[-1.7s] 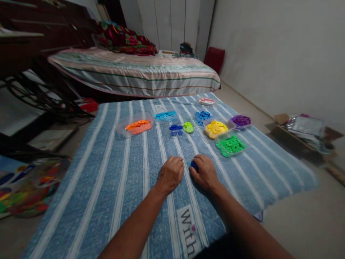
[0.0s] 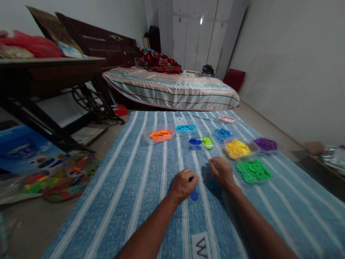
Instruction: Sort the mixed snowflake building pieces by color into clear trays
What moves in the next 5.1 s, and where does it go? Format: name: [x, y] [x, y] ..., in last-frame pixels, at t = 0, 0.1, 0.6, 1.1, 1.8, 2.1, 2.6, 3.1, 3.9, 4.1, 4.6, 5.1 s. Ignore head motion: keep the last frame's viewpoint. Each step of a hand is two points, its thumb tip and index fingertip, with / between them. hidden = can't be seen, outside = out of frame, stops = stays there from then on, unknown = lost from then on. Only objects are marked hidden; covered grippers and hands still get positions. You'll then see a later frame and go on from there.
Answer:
dark blue snowflake piece: hidden hidden [193, 188] [192, 189] [191, 188] [191, 188] [193, 185] [195, 183] [196, 141] hidden hidden hidden
left hand: [198, 177]/[197, 185] [197, 177]/[196, 184] [192, 170]/[193, 175] [192, 170]/[192, 176] [193, 172]/[193, 178] stops
right hand: [211, 161]/[208, 163] [211, 168]/[209, 170] [194, 194]/[195, 186] [195, 190]/[192, 189] [195, 192]/[191, 188] [195, 191]/[192, 192] [197, 187]/[193, 189] [198, 185]/[194, 186] [197, 137]/[199, 141] [199, 137]/[200, 140] [201, 182]/[199, 182] [194, 196]/[195, 187]

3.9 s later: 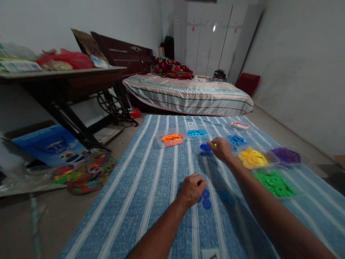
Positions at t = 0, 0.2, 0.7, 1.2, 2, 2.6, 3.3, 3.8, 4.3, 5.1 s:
dark blue snowflake piece: [205, 194] [205, 194] [205, 194] [205, 194] [206, 195] [214, 150] hidden hidden hidden hidden
dark blue snowflake piece: [207, 204] [207, 204] [207, 204] [207, 204] [207, 204] [207, 204] [207, 204] hidden hidden [210, 192]
right hand: [209, 142]/[210, 147] [211, 142]/[211, 145] [213, 190]/[210, 189] [205, 204]/[206, 194] [208, 196]/[208, 196] [217, 150]/[216, 152] [212, 183]/[210, 183] [204, 207]/[205, 203] [204, 202]/[206, 203] [210, 192]/[210, 195]

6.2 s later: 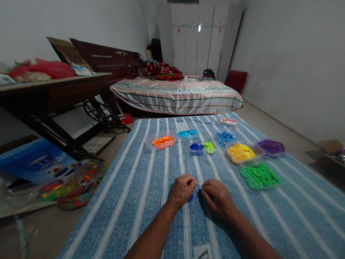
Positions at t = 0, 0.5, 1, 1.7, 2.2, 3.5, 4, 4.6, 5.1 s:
dark blue snowflake piece: [200, 191] [204, 152] hidden hidden hidden hidden hidden hidden hidden
left hand: [196, 181]/[195, 188] [196, 181]/[195, 188] [195, 181]/[195, 188] [195, 181]/[195, 188] [195, 181]/[195, 188] [196, 181]/[195, 187] [196, 181]/[196, 187] [194, 178]/[194, 182] [188, 174]/[188, 179]
right hand: [204, 191]/[202, 195] [206, 154]/[205, 157] [206, 155]/[205, 159] [202, 181]/[202, 185] [203, 179]/[202, 184] [204, 179]/[202, 182] [204, 179]/[202, 182] [205, 179]/[203, 182] [185, 204]/[188, 198]

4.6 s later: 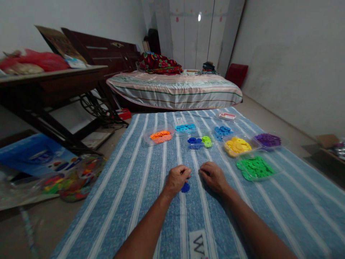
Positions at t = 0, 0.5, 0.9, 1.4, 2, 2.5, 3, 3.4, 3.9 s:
dark blue snowflake piece: [187, 186] [183, 187] [184, 186] [186, 185] [194, 137] hidden hidden hidden hidden
left hand: [190, 170]/[191, 174] [184, 167]/[184, 171] [185, 168]/[185, 173] stops
right hand: [201, 171]/[200, 174] [181, 195]/[184, 189] [185, 188]/[185, 190] [188, 185]/[187, 190] [195, 134]/[195, 139] [206, 165]/[206, 171] [211, 173]/[211, 177] [211, 175]/[210, 178] [212, 176]/[210, 178]

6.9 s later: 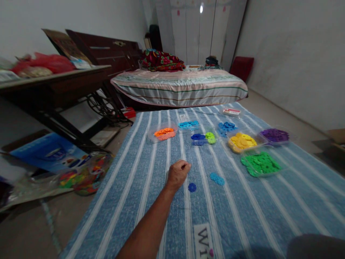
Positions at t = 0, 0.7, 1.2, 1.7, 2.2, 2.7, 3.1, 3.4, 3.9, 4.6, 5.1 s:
dark blue snowflake piece: [192, 187] [192, 187] [192, 187] [199, 161] [204, 138] hidden hidden hidden hidden hidden hidden

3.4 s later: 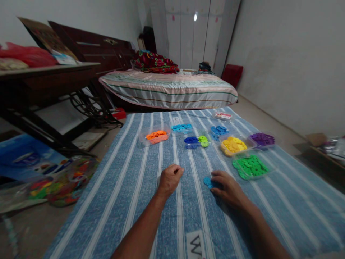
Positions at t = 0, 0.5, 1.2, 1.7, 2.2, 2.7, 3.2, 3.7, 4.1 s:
light blue snowflake piece: [214, 185] [214, 185] [214, 185] [215, 185] [214, 184] [209, 178] [197, 160] [192, 142] hidden
right hand: [214, 189]/[210, 183] [214, 189]/[212, 185] [216, 191]/[213, 184] [217, 190]/[215, 187] [216, 187]/[216, 188] [211, 182]/[211, 184] [198, 159]/[198, 162] [194, 141]/[193, 143] [207, 183]/[205, 178]

